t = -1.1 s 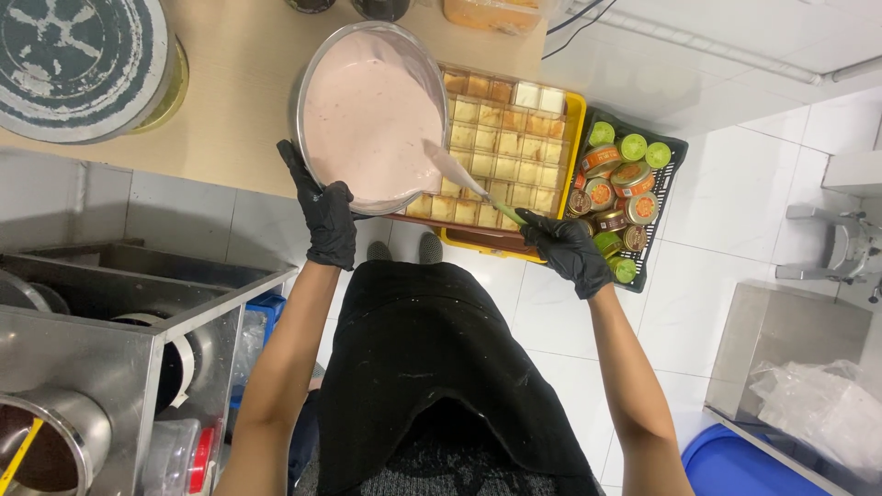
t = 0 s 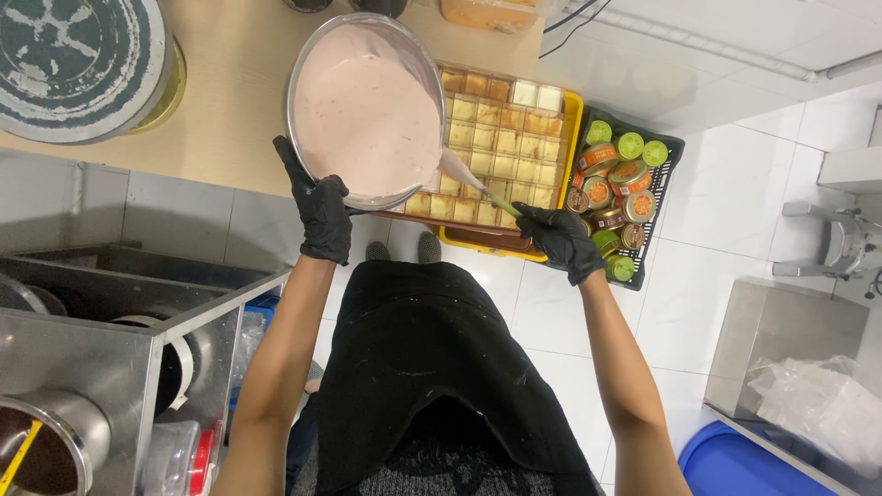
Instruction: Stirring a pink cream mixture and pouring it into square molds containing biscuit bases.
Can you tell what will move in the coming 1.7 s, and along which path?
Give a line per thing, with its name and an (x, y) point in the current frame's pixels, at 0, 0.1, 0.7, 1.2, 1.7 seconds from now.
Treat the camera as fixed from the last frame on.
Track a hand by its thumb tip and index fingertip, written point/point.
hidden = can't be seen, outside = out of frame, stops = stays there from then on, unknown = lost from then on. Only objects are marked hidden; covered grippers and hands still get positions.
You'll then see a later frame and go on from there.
steel bowl of pink cream: (365, 112) (368, 111) (354, 126) (344, 143) (349, 137)
green-handled spatula: (480, 187) (477, 189) (474, 198) (450, 177) (389, 173)
left hand: (335, 188)/(282, 144) (338, 189)/(284, 147) (328, 200)/(270, 153) (319, 220)/(261, 171) (324, 212)/(281, 161)
right hand: (524, 225)/(518, 210) (517, 224)/(514, 207) (535, 240)/(527, 224) (511, 219)/(498, 200) (442, 206)/(430, 184)

